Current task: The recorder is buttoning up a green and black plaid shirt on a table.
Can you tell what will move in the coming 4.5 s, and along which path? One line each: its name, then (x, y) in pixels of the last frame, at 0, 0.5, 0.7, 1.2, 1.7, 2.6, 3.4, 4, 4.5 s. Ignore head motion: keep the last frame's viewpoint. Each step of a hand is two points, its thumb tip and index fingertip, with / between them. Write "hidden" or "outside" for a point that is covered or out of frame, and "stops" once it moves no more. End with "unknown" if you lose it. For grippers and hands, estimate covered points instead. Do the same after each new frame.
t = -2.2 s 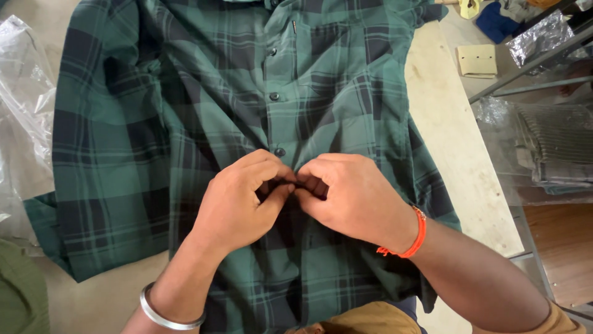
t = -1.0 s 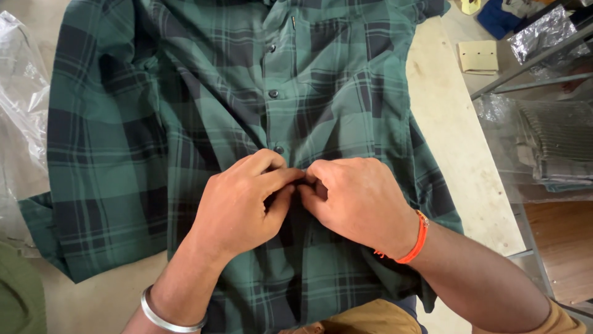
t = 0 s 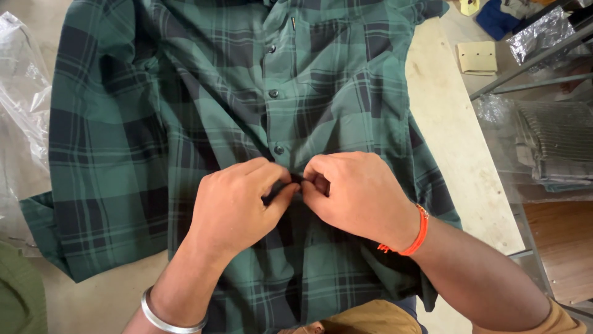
left hand: (292, 189)/(282, 182) (291, 186)/(290, 176) (291, 186)/(288, 177) (291, 185)/(288, 183) (290, 186)/(287, 186) (292, 180)/(287, 180) (296, 186)/(290, 175) (293, 179)/(289, 172) (290, 176)/(289, 168)
right hand: (305, 186)/(311, 183) (305, 183)/(307, 177) (307, 182)/(310, 174) (304, 180)/(313, 177) (306, 176)/(314, 173) (302, 177)/(308, 174) (304, 181)/(306, 178) (303, 186)/(306, 176) (305, 180)/(299, 168)

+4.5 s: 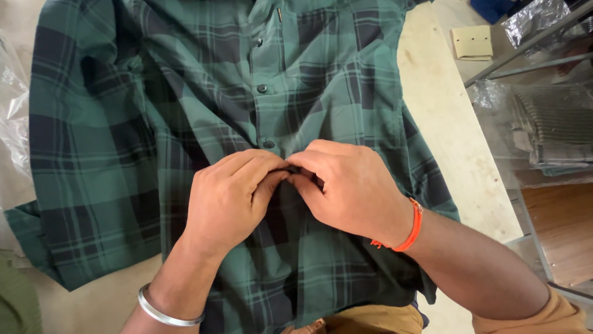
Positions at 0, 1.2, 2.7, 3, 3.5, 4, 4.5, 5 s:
left hand: (282, 174)/(280, 167) (281, 184)/(276, 181) (284, 185)/(281, 182) (277, 174)/(282, 165) (280, 180)/(284, 172) (277, 172)/(275, 165) (276, 172)/(276, 166) (278, 173)/(281, 163)
right hand: (297, 178)/(291, 166) (299, 173)/(304, 172) (296, 179)/(307, 176) (298, 178)/(303, 182) (299, 178)/(307, 181) (293, 173)/(285, 163) (290, 178)/(284, 164) (296, 174)/(287, 159)

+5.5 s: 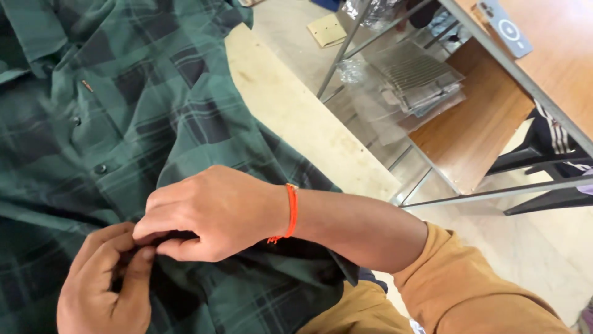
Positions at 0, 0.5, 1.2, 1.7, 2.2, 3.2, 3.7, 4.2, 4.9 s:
green and black plaid shirt: (130, 209) (117, 223) (120, 236) (126, 241) (125, 248) (126, 162) (93, 192) (97, 203) (107, 197)
left hand: (150, 245)/(144, 237) (146, 248)/(138, 243) (154, 253)/(129, 275) (155, 260)/(149, 267) (93, 267)/(95, 272) (1, 210)/outside outside/(158, 307) outside/(187, 331) (130, 249)/(79, 207)
right hand: (164, 250)/(146, 239) (152, 259)/(139, 249) (162, 253)/(140, 252) (162, 264)/(145, 257) (153, 214)/(152, 204) (165, 111)/(146, 67) (265, 308)/(245, 278) (270, 309)/(259, 291) (318, 327)/(287, 330)

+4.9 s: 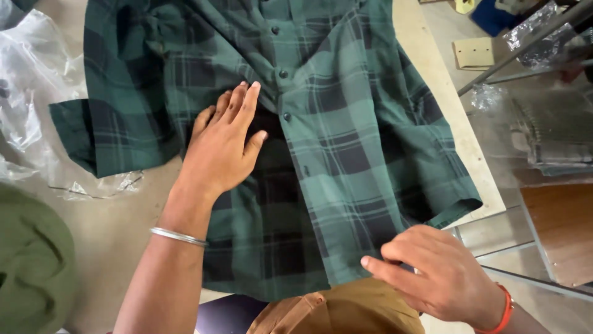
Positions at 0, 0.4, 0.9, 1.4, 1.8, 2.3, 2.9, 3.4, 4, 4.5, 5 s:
left hand: (265, 136)/(253, 84) (264, 142)/(265, 105) (263, 148)/(252, 99) (237, 153)/(250, 111) (312, 302)/(306, 240) (307, 284)/(313, 265) (315, 279)/(309, 269) (311, 277)/(311, 269) (315, 293)/(296, 244) (319, 291)/(311, 252) (315, 295)/(308, 262)
right hand: (387, 277)/(367, 260) (380, 285)/(364, 272) (388, 289)/(379, 282) (372, 281)/(365, 247) (375, 261)/(356, 244) (353, 279)/(338, 266) (324, 282)/(325, 268) (331, 276)/(330, 275) (373, 293)/(376, 274) (402, 272)/(412, 257) (432, 247)/(448, 237)

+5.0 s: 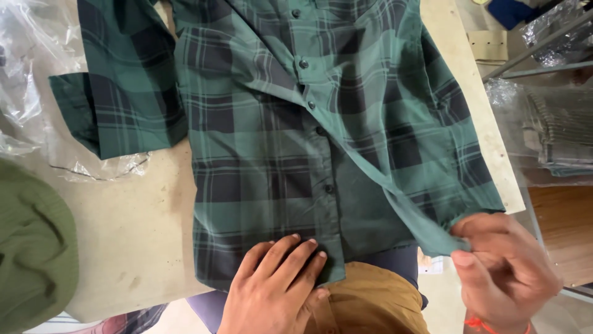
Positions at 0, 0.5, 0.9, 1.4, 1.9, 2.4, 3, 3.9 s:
green and black plaid shirt: (302, 74) (305, 77) (300, 69) (289, 68) (290, 59) (293, 52) (292, 60) (289, 60)
left hand: (325, 290)/(319, 256) (329, 324)/(330, 293) (273, 93)/(279, 87) (289, 105)/(284, 101) (295, 107)/(291, 96) (290, 103)/(291, 99) (286, 100)/(288, 110) (272, 113)/(259, 83)
right hand: (452, 252)/(470, 242) (401, 286)/(403, 250) (278, 121)/(313, 117) (302, 109)/(314, 113) (306, 102)/(312, 100) (303, 99)/(313, 96) (300, 101)/(304, 98) (319, 126)/(318, 80)

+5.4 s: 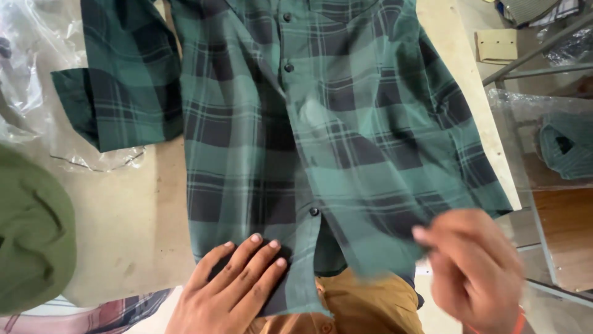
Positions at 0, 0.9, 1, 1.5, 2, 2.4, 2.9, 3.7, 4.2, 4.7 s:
green and black plaid shirt: (289, 76) (286, 74) (289, 72) (302, 118) (296, 124) (293, 116) (296, 118) (297, 118) (299, 117) (296, 113)
left hand: (265, 297)/(276, 256) (306, 290)/(288, 255) (304, 292)/(288, 257) (301, 293)/(312, 265) (284, 137)/(285, 104) (284, 137)/(284, 106) (285, 135)/(287, 112) (284, 139)/(292, 121) (283, 138)/(291, 120) (283, 134)/(291, 114)
right hand: (428, 237)/(420, 229) (351, 277)/(331, 256) (354, 282)/(337, 264) (342, 261)/(356, 243) (298, 134)/(314, 131) (299, 123)/(302, 121) (309, 112)/(318, 121) (306, 121)/(312, 124) (312, 112)/(319, 108) (307, 117)/(312, 116)

